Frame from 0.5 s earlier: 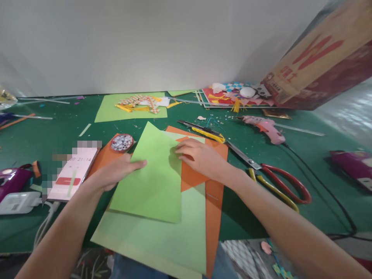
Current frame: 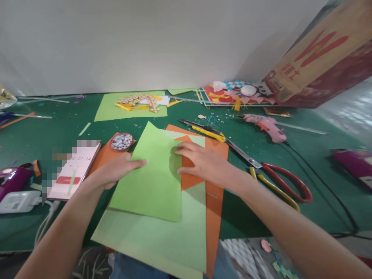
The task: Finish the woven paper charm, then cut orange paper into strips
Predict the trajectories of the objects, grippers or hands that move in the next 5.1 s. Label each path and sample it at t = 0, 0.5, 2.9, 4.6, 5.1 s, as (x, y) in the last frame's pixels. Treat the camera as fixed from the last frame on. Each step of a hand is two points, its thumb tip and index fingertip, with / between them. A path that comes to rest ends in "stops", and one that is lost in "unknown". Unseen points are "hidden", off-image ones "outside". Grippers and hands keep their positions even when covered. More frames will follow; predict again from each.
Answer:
right hand: (176, 170)/(172, 154) (175, 194)/(171, 167) (179, 170)/(179, 150) (182, 171)/(180, 171) (190, 149)/(184, 151)

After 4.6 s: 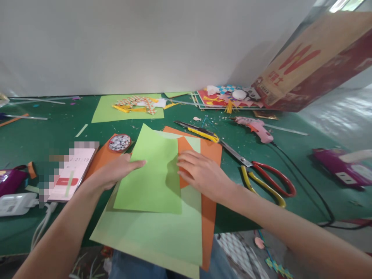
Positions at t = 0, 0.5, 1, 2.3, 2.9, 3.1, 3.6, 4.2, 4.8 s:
bright green paper sheet: (153, 170) hidden hidden (166, 159) (166, 167) (167, 181) (166, 187) (165, 184) (165, 183)
right hand: (179, 171)/(177, 170) (186, 149)/(181, 152) (190, 135)/(179, 129) (183, 126)/(172, 144) (172, 148)/(172, 145) (171, 145)/(172, 146) (172, 150)/(175, 151) (172, 149)/(178, 153) (172, 152)/(181, 154)

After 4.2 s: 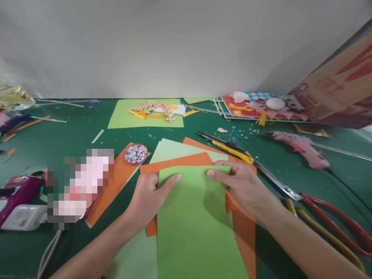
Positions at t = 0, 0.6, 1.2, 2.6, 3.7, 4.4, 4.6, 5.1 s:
bright green paper sheet: (196, 220) (197, 221) (198, 220) (200, 221) (189, 220) (187, 221) stops
left hand: (179, 175)/(156, 190) (177, 174)/(158, 191) (181, 178)/(162, 194) (175, 171)/(154, 189) (164, 167)/(153, 184) (163, 169)/(157, 171) stops
right hand: (205, 173)/(209, 176) (206, 178)/(213, 177) (207, 169)/(203, 170) (203, 179)/(206, 181) (210, 163)/(204, 157) (187, 204)/(186, 175) (199, 201)/(199, 174) (203, 193)/(202, 178)

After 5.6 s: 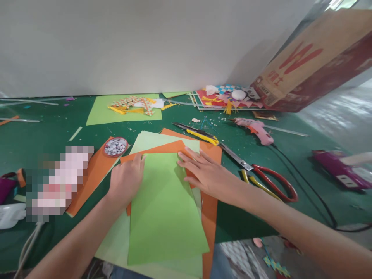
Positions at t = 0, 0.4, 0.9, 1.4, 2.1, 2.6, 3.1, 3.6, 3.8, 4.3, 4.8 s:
left hand: (141, 159)/(137, 162) (141, 159)/(137, 162) (142, 159)/(138, 160) (142, 159)/(138, 162) (142, 159)/(137, 162) (142, 159)/(138, 162) (142, 159)/(138, 162) (180, 196)/(180, 189) (184, 204)/(187, 192) (184, 204)/(189, 191) (183, 204)/(190, 191)
right hand: (184, 177)/(177, 164) (190, 204)/(177, 163) (198, 241)/(181, 177) (187, 193)/(181, 170) (188, 175)/(179, 171) (190, 190)/(182, 172) (194, 189)/(192, 188) (197, 183)/(189, 185) (201, 176)/(185, 175) (191, 157)/(182, 158) (187, 168)/(190, 172)

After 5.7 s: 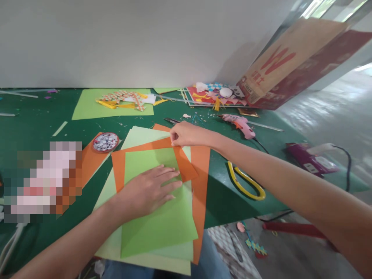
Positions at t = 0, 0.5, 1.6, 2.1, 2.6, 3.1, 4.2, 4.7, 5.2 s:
bright green paper sheet: (155, 195) (155, 194) (154, 195) (154, 195) (153, 172) (164, 158) (166, 154) (162, 173) (160, 165)
left hand: (173, 195)/(180, 183) (173, 194)/(172, 181) (166, 173)/(171, 169) (167, 175)/(171, 170) (126, 145)/(159, 157) (142, 150)/(150, 155) (145, 164)/(151, 160) (155, 173)/(160, 167) (139, 144)/(144, 145)
right hand: (175, 145)/(175, 149) (181, 164)/(181, 170) (192, 229)/(181, 225) (193, 234)/(181, 223) (193, 150)/(202, 170) (179, 122)/(175, 129) (200, 117)/(182, 139) (174, 140)/(169, 144) (170, 142)/(170, 143)

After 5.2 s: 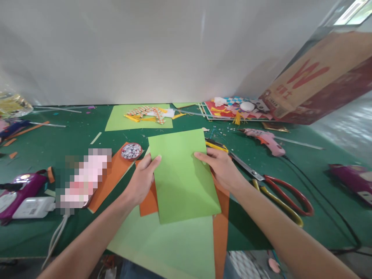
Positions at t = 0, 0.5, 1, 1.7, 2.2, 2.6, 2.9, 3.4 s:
bright green paper sheet: (183, 174) (186, 166) (184, 164) (184, 163) (186, 161) (186, 161) (180, 155) (179, 155)
left hand: (164, 154)/(167, 155) (176, 167)/(176, 162) (175, 166)/(177, 164) (175, 165)/(177, 162) (176, 165)/(181, 166) (177, 164)/(181, 167) (170, 159)/(175, 157) (171, 159)/(176, 156)
right hand: (193, 154)/(192, 154) (198, 150)/(196, 150) (191, 157)/(189, 154) (191, 158)/(190, 155) (193, 155)/(191, 153) (192, 154)/(191, 153) (187, 161)/(186, 160) (185, 162)/(186, 162)

